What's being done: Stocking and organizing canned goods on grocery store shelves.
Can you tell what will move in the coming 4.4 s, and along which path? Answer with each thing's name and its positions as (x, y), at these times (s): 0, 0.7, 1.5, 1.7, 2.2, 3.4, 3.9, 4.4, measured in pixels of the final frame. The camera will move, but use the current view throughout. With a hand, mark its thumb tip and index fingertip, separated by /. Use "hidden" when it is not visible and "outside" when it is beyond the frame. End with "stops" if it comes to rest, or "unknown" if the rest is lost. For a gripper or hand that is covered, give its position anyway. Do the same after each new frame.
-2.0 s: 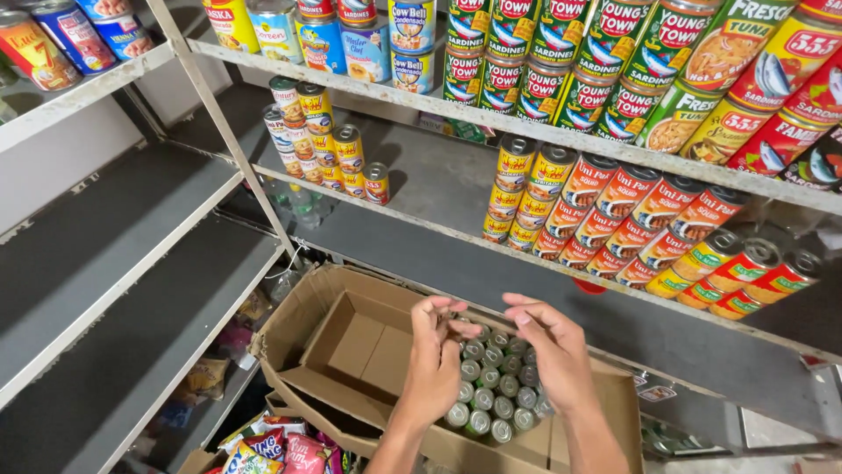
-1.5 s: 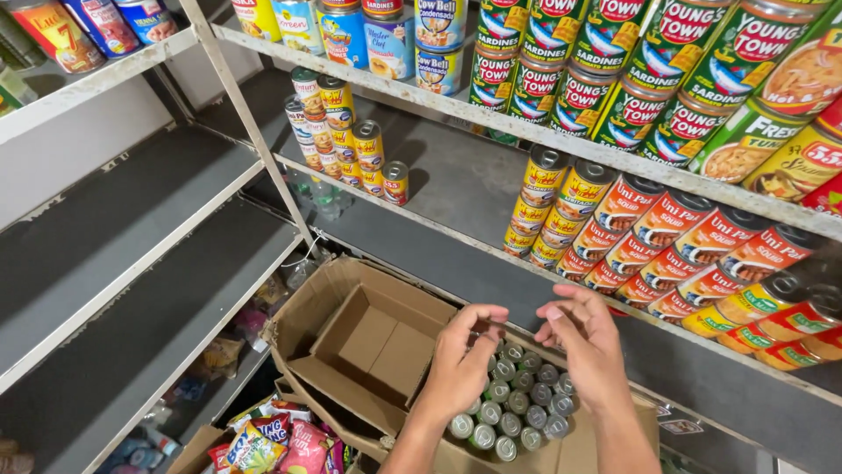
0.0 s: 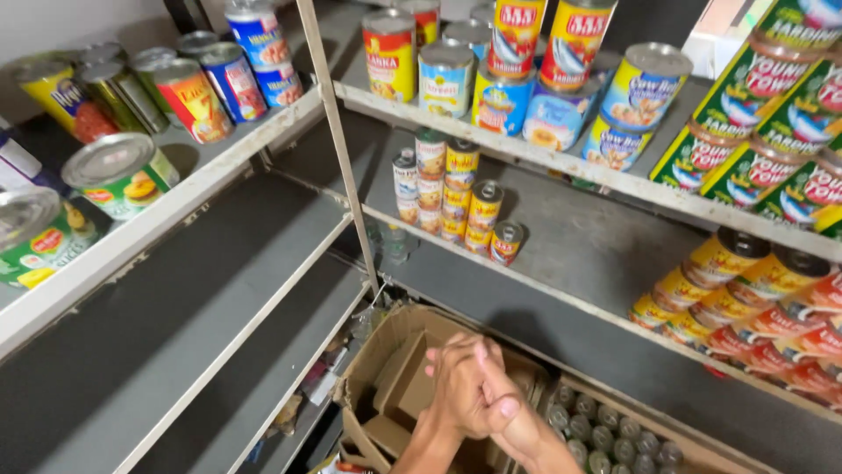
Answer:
left hand: (520, 402)/(493, 372) (450, 420)/(453, 441) outside outside outside outside outside outside
right hand: (487, 343)/(447, 343) (526, 402)/(499, 390) outside outside outside outside/(349, 446) outside outside

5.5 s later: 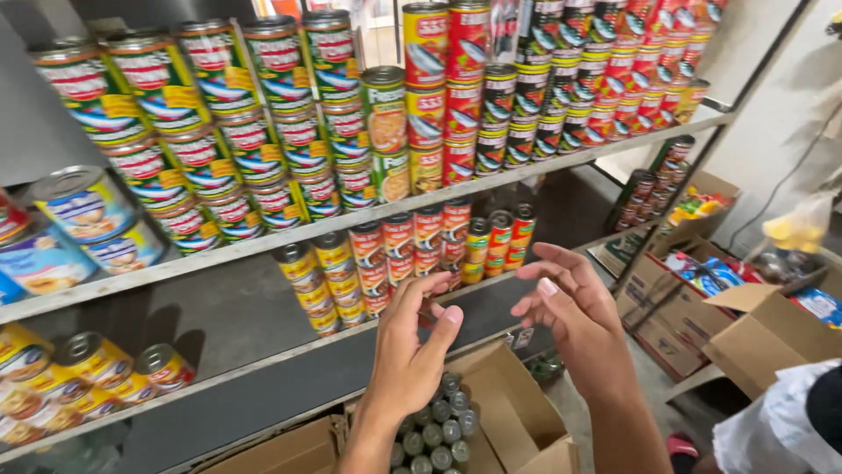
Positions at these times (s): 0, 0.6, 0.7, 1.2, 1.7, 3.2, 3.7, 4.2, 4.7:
red Young's Town sardine can: (639, 186) (639, 186) (639, 186) (639, 186) (639, 186) (639, 186) (654, 195) (682, 233) (608, 330)
red Young's Town sardine can: (676, 150) (676, 150) (676, 150) (676, 150) (676, 150) (676, 150) (687, 164) (743, 199) (643, 301)
left hand: (456, 311)/(447, 277) (631, 294)/(610, 273) (619, 301)/(602, 290) (557, 331)/(553, 365) (444, 350)/(438, 387) (722, 202)/(678, 181) (710, 186)/(675, 174) (722, 205)/(703, 200) (597, 309)/(621, 294)
right hand: (546, 287)/(536, 253) (698, 260)/(675, 241) (696, 261)/(674, 245) (595, 297)/(575, 289) (514, 312)/(501, 303) (760, 175)/(767, 153) (722, 164)/(734, 137) (765, 186)/(785, 164) (668, 268)/(629, 275)

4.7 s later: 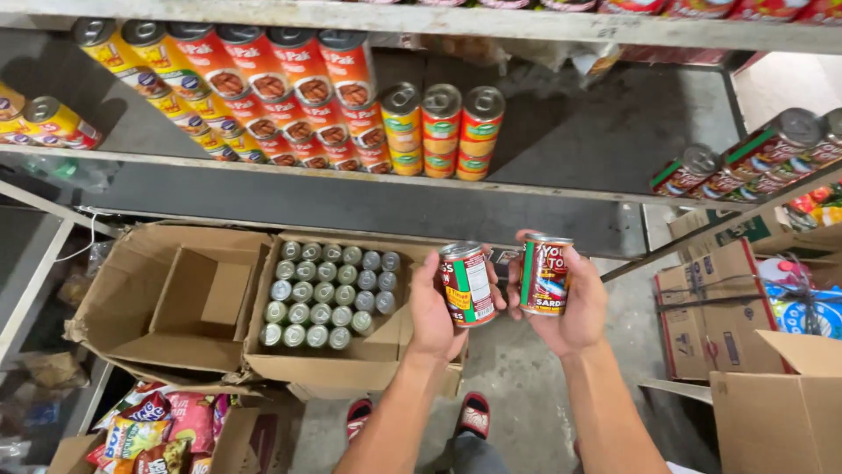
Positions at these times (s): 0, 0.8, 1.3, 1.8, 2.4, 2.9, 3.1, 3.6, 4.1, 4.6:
red Young's Town sardine can: (467, 283) (325, 300) (341, 326) (356, 331) (354, 340) (359, 334) stops
red Young's Town sardine can: (546, 275) (385, 305) (380, 313) stops
left hand: (434, 255)/(487, 253) (313, 291)/(317, 276) (336, 327)/(334, 301) (341, 334)/(347, 306) (337, 334)/(333, 311) (329, 320)/(323, 315) (308, 329)/(295, 345) (307, 332)/(292, 351) (314, 291)/(320, 252) (384, 339)/(377, 298)
right hand: (572, 253)/(525, 236) (379, 282)/(375, 283) (369, 324)/(378, 299) (373, 334)/(380, 315) (361, 340)/(372, 337) (361, 328)/(371, 331) (357, 339)/(364, 344) (337, 340)/(352, 343) (343, 263)/(328, 260) (367, 270)/(343, 255)

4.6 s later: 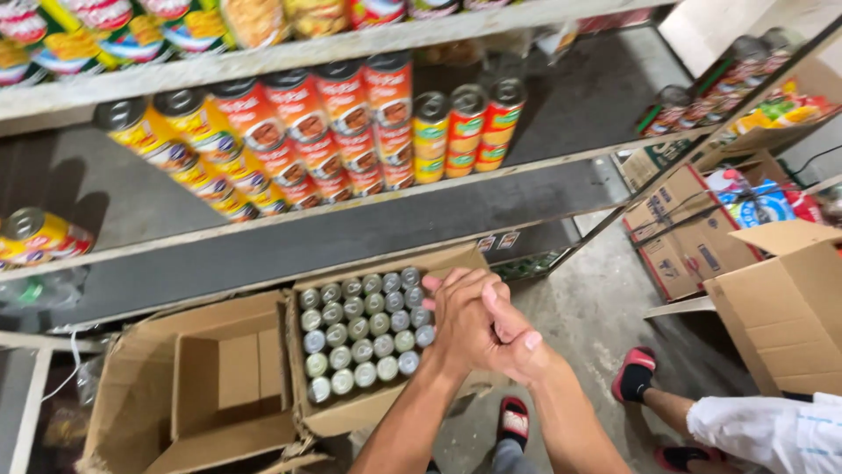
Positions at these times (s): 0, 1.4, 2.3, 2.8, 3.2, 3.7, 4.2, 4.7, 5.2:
left hand: (539, 341)/(499, 309) (376, 343)/(365, 308) (276, 366)/(278, 379) (301, 374)/(294, 387) (308, 357)/(307, 365) (404, 280)/(405, 297) (562, 240)/(557, 262) (632, 162)/(615, 185) (763, 129)/(741, 113)
right hand: (493, 284)/(443, 281) (364, 321)/(371, 335) (317, 353)/(318, 346) (336, 330)/(352, 359) (338, 334)/(357, 359) (421, 282)/(423, 277) (599, 221)/(595, 222) (687, 153)/(679, 157) outside

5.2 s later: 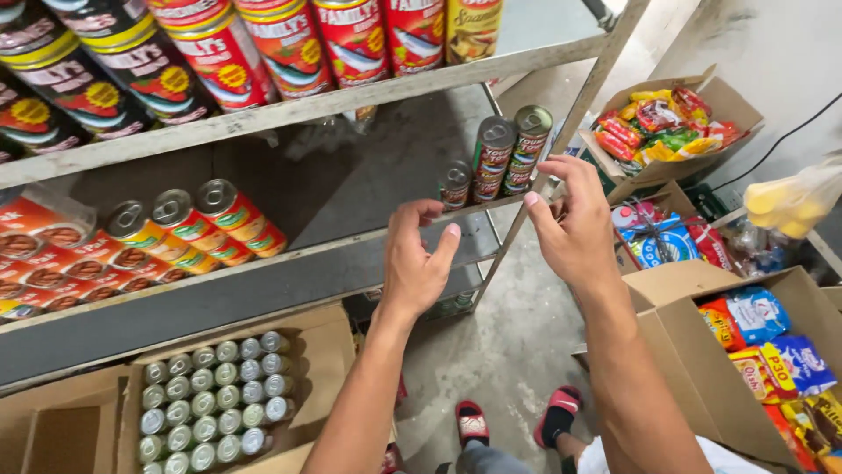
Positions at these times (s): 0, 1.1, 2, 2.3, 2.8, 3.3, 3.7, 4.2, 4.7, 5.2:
red Young's Town sardine can: (495, 144) (499, 138) (514, 181) (495, 188) (322, 319) (219, 416) (240, 426) (242, 429) (248, 435) (247, 440)
red Young's Town sardine can: (454, 184) hidden (452, 183) (404, 201) (257, 355) (169, 442) (215, 448) (197, 444) (194, 448) (200, 452)
left hand: (454, 226)/(438, 206) (525, 154)/(498, 111) (480, 195)/(450, 171) (434, 201)/(409, 198) (243, 378)/(218, 350) (144, 457)/(131, 440) (203, 463)/(191, 441) (189, 451)/(178, 437) (181, 458)/(171, 442) (189, 465)/(180, 441)
right hand: (532, 193)/(541, 166) (545, 153)/(541, 88) (498, 191)/(503, 154) (476, 205)/(477, 159) (302, 346)/(287, 306) (202, 424)/(204, 406) (240, 431)/(244, 407) (250, 446)/(246, 414) (258, 445)/(267, 412) (259, 449)/(271, 396)

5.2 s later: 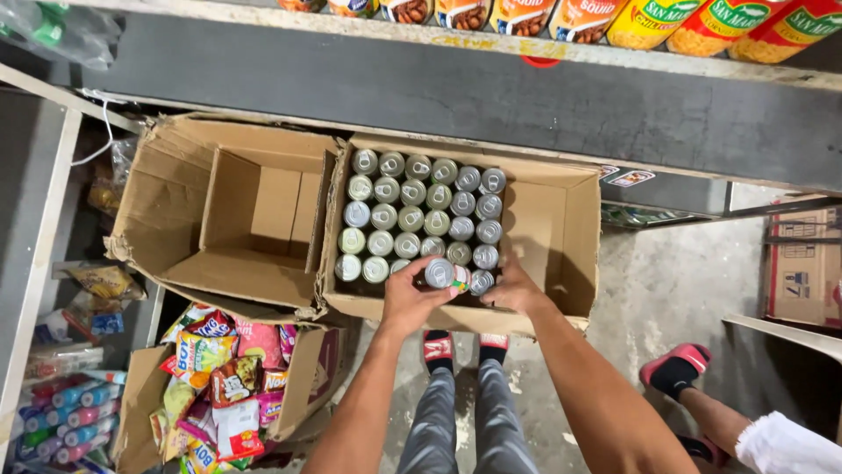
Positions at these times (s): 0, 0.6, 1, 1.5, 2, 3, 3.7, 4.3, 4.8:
red Young's Town sardine can: (482, 282) hidden hidden hidden hidden (520, 307) (520, 307) hidden hidden
red Young's Town sardine can: (446, 275) (484, 274) (533, 240) (529, 189) (526, 187) (567, 200) (567, 200) hidden hidden
left hand: (455, 290)/(441, 258) (499, 295)/(486, 256) (533, 257)/(507, 223) (507, 264)/(511, 241) (503, 260)/(504, 241) (599, 202)/(594, 204) outside/(782, 138) outside outside
right hand: (484, 295)/(504, 245) (526, 279)/(520, 252) (530, 262)/(539, 233) (519, 202)/(534, 181) (518, 210)/(535, 181) (687, 222)/(669, 207) outside outside outside

